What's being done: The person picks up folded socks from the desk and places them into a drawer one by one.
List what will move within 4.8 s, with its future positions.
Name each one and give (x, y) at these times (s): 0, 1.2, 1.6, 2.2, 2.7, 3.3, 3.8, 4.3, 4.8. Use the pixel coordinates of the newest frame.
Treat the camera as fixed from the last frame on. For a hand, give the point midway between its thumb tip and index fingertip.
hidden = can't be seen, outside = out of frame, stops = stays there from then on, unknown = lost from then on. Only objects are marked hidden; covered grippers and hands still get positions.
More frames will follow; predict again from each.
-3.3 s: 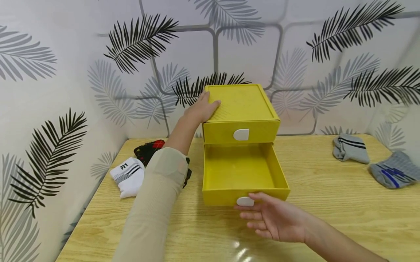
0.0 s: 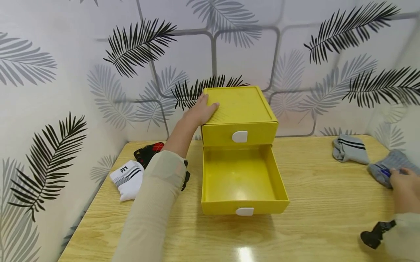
gray socks with blue markings: hidden hidden hidden (361, 159) (336, 158) (319, 164) (307, 177) (290, 180) (262, 174)

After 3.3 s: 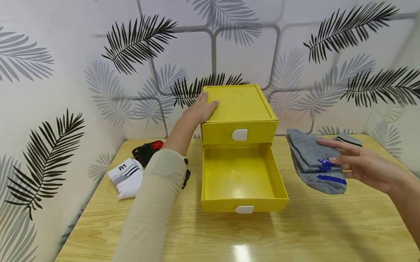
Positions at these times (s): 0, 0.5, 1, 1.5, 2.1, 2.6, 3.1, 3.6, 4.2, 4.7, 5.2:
gray socks with blue markings: (317, 163) (306, 175) (288, 178) (261, 173) (232, 173) (225, 175) stops
right hand: (316, 148) (305, 156) (287, 159) (261, 155) (239, 157) (231, 163) (233, 165) (253, 160) (314, 135) (328, 146) (322, 153)

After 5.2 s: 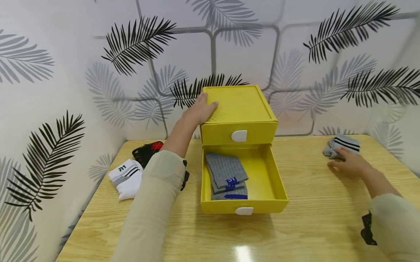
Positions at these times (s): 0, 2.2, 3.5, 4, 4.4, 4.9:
gray socks with black stripes: (342, 147) (333, 165) (325, 154) (314, 154) (296, 159) (266, 172)
right hand: (323, 153) (324, 157) (321, 147) (312, 145) (297, 148) (265, 158)

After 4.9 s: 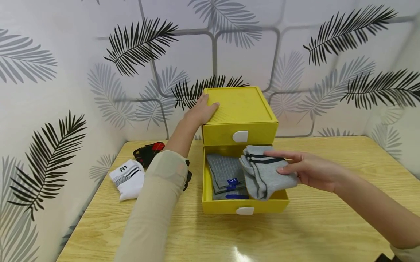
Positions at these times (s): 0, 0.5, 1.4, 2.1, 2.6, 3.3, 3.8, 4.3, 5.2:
yellow drawer with white handle: (245, 184) (245, 184) (245, 184) (245, 184) (245, 184) (245, 184) (245, 184) (244, 183) (241, 175)
gray socks with black stripes: (267, 172) (252, 174) (261, 176) stops
right hand: (266, 159) (250, 165) (267, 155) (257, 96) (254, 99) unknown

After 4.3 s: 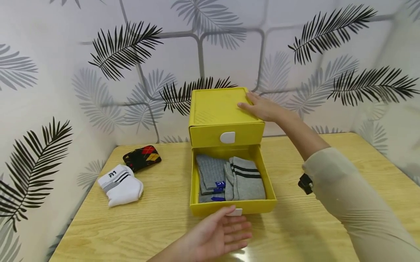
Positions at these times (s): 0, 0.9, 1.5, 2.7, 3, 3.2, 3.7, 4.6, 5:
yellow drawer with white handle: (232, 183) (228, 175) (228, 166) (226, 155) stops
yellow drawer with white handle: hidden hidden hidden (226, 172) (226, 171) (226, 173) (227, 180) (229, 191) (231, 197)
left hand: (240, 207) (236, 188) (234, 169) (231, 169) (229, 170) (230, 172) (231, 184) (235, 205) (237, 216)

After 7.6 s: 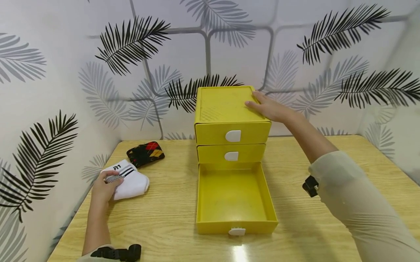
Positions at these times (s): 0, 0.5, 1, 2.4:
white socks with black stripes: (126, 180) (125, 179) (125, 173) (176, 179)
left hand: (130, 174) (128, 172) (127, 166) (173, 169)

